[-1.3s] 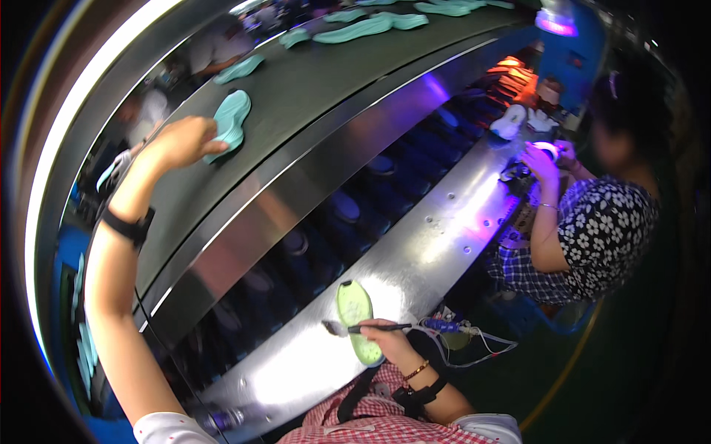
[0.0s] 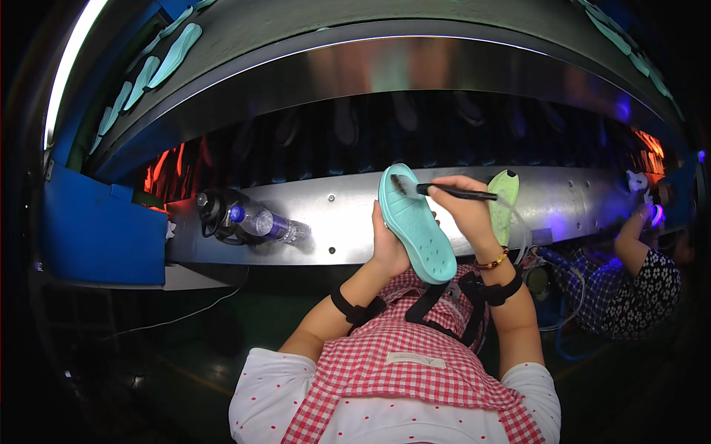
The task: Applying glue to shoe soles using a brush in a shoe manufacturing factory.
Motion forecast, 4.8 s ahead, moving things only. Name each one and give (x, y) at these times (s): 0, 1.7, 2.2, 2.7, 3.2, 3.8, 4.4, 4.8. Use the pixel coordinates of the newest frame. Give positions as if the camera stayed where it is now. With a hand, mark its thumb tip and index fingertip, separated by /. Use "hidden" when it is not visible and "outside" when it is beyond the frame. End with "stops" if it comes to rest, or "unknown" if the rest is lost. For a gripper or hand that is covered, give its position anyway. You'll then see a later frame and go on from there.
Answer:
black glue brush with tube: (442, 191) (456, 225) (474, 266) (478, 258) (480, 256) (462, 238) (467, 225) (455, 223)
turquoise shoe sole: (416, 224) (399, 165) (445, 208) (429, 221) (382, 205) (387, 211) (375, 182) (380, 161)
left hand: (374, 200)/(423, 195) (356, 181)/(406, 163) (409, 196)/(434, 207) (397, 203)/(415, 211) (334, 169)/(390, 172) (333, 182)/(398, 168) (311, 167)/(377, 141) (333, 165)/(385, 144)
right hand: (433, 194)/(433, 185) (463, 229)/(457, 217) (467, 275)/(458, 259) (475, 268)/(467, 255) (474, 264)/(470, 246) (447, 251)/(443, 237) (459, 247)/(452, 230) (461, 226)/(451, 213)

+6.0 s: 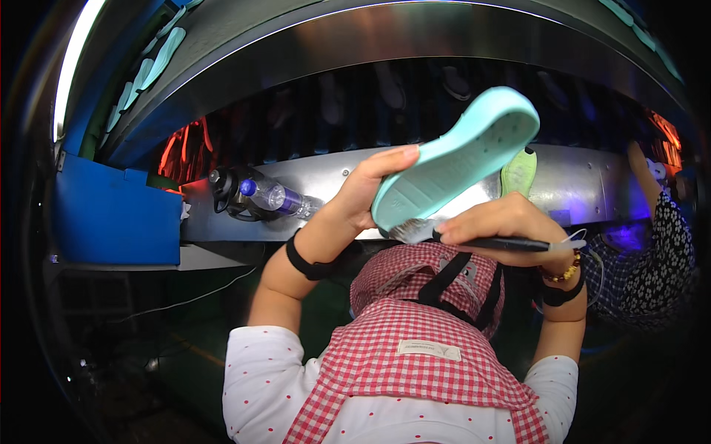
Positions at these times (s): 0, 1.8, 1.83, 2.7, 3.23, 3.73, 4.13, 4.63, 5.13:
black glue brush with tube: (469, 239) (453, 173) (455, 174) (452, 185) (430, 176) (424, 196) (500, 177) (531, 194) (520, 194)
turquoise shoe sole: (455, 162) (426, 181) (426, 182) (419, 166) (411, 173) (399, 165) (392, 171) (336, 127) (166, 41)
left hand: (404, 145)/(439, 152) (413, 178)/(427, 174) (412, 178)/(427, 173) (388, 163)/(418, 165) (397, 167)/(417, 167) (376, 166)/(400, 166) (363, 173)/(391, 172) (283, 148)/(334, 132) (173, 57)/(188, 47)
right hand: (468, 246)/(458, 230) (438, 173)/(439, 177) (441, 171)/(441, 175) (450, 185)/(445, 176) (422, 175)/(427, 160) (427, 198)/(415, 191) (532, 173)/(504, 170) (556, 200)/(539, 190) (544, 197)/(527, 189)

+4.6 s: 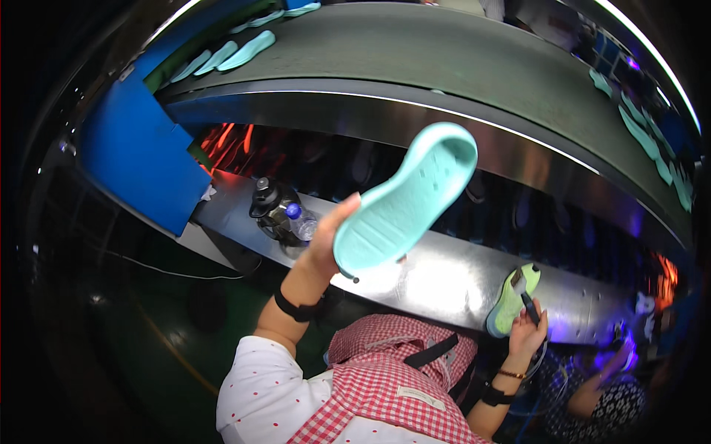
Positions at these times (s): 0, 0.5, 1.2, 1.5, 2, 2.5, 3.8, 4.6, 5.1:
black glue brush with tube: (528, 302) (518, 300) (510, 296) (517, 299) (519, 310) (517, 312) (516, 307) (512, 308) (509, 305)
turquoise shoe sole: (407, 200) (280, 44) stops
left hand: (353, 195)/(398, 200) (279, 57)/(292, 54) (579, 252)/(567, 239) unknown
right hand: (547, 312)/(536, 300) (537, 307)/(525, 297) (527, 305)/(517, 296) (531, 307)/(522, 298) (531, 318)/(524, 308) (528, 320)/(522, 311) (527, 316)/(521, 306) (521, 317)/(517, 307) (525, 324)/(521, 314)

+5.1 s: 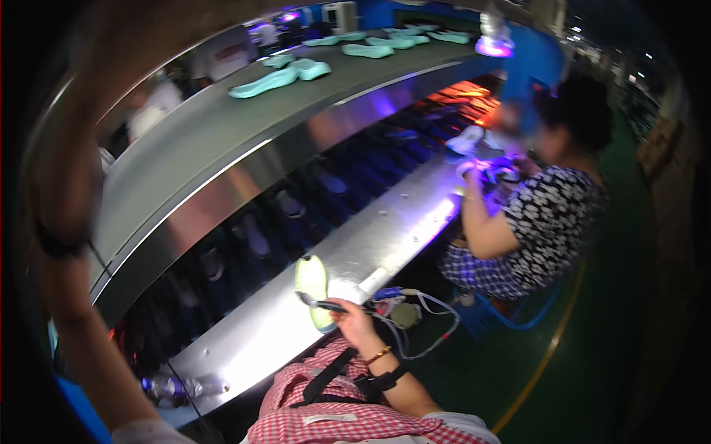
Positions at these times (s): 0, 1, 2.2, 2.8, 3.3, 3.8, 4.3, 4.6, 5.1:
black glue brush with tube: (327, 305) (336, 297) (328, 299) (280, 327) (243, 326) (234, 335) (236, 341) (236, 341) (240, 353)
turquoise shoe sole: (311, 69) (319, 71) (100, 276) (242, 350) (244, 343) (226, 349) (185, 339) (164, 341) (161, 338)
left hand: (315, 82)/(318, 37) (319, 74)/(306, 63) (102, 310)/(101, 296) (217, 340)/(253, 326) (222, 336)/(244, 319) (205, 337)/(230, 320) (171, 340)/(196, 313) (155, 349)/(175, 316) (148, 344)/(170, 310)
right hand: (358, 301)/(347, 299) (334, 301)/(333, 296) (329, 298)/(329, 293) (280, 326)/(278, 320) (237, 331)/(236, 325) (233, 346)/(228, 338) (238, 354)/(227, 345) (241, 356)/(228, 346) (244, 358)/(235, 351)

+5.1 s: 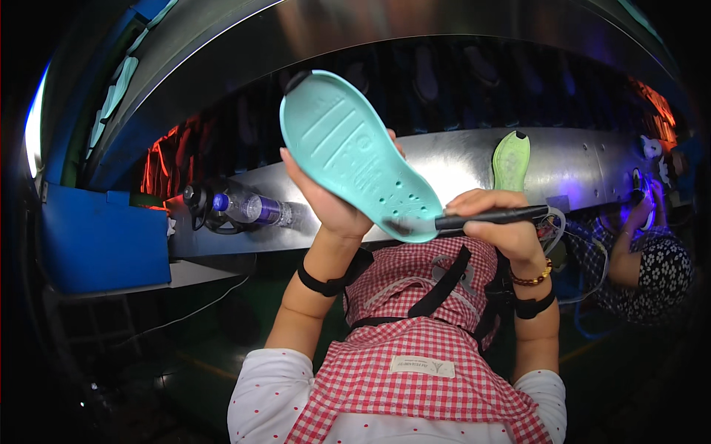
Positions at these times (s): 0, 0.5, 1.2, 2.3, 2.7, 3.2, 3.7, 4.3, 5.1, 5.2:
black glue brush with tube: (467, 220) (461, 234) (494, 248) (463, 206) (450, 258) (458, 220) (443, 236) (457, 234) (469, 214) (467, 188)
turquoise shoe sole: (358, 155) (437, 147) (417, 203) (384, 194) (357, 173) (362, 149) (386, 130) (429, 150) (411, 187) (424, 180)
left hand: (280, 152)/(361, 110) (377, 160)/(417, 156) (375, 186)/(407, 195) (318, 166)/(392, 140) (286, 161)/(361, 123) (298, 141)/(357, 110) (329, 161)/(387, 132) (370, 146)/(415, 146) (381, 174)/(412, 175) (383, 172)/(418, 173)
right hand: (467, 229)/(459, 214) (455, 250)/(448, 232) (484, 260)/(476, 244) (450, 246)/(443, 228) (450, 267)/(439, 247) (463, 229)/(454, 213) (441, 242)/(431, 223) (455, 256)/(443, 241) (464, 230)/(453, 212) (473, 196)/(464, 181)

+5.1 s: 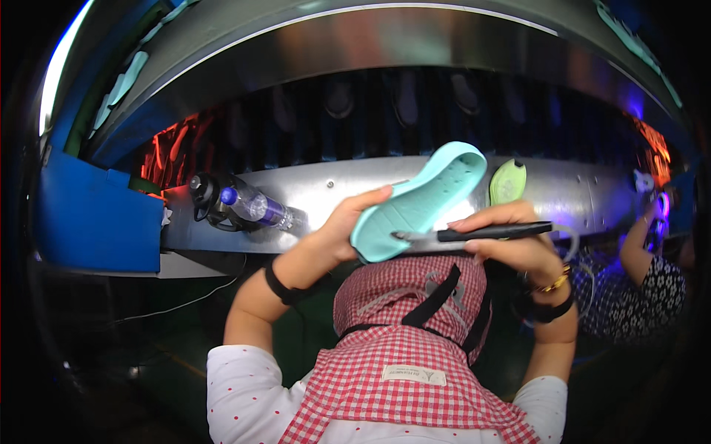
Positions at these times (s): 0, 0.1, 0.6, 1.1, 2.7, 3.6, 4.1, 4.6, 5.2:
black glue brush with tube: (472, 233) (473, 209) (509, 201) (488, 216) (443, 178) (452, 222) (466, 222) (447, 246) (473, 269)
turquoise shoe sole: (420, 203) (432, 198) (275, 88) (160, 48) stops
turquoise shoe sole: hidden outside outside outside (416, 212) (394, 198) (356, 167) (403, 160) (431, 230)
left hand: (395, 187)/(422, 193) (397, 186)/(428, 191) (203, 115)/(262, 80) outside (369, 188)/(421, 182) (343, 171)/(405, 166) (285, 168)/(364, 133) (358, 183)/(401, 170) (414, 223)/(428, 220)
right hand: (467, 247)/(458, 230) (477, 217)/(470, 203) (511, 214)/(507, 198) (487, 220)/(485, 208) (435, 181)/(433, 171) (442, 235)/(437, 218) (459, 234)/(458, 215) (442, 256)/(435, 239) (467, 279)/(458, 270)

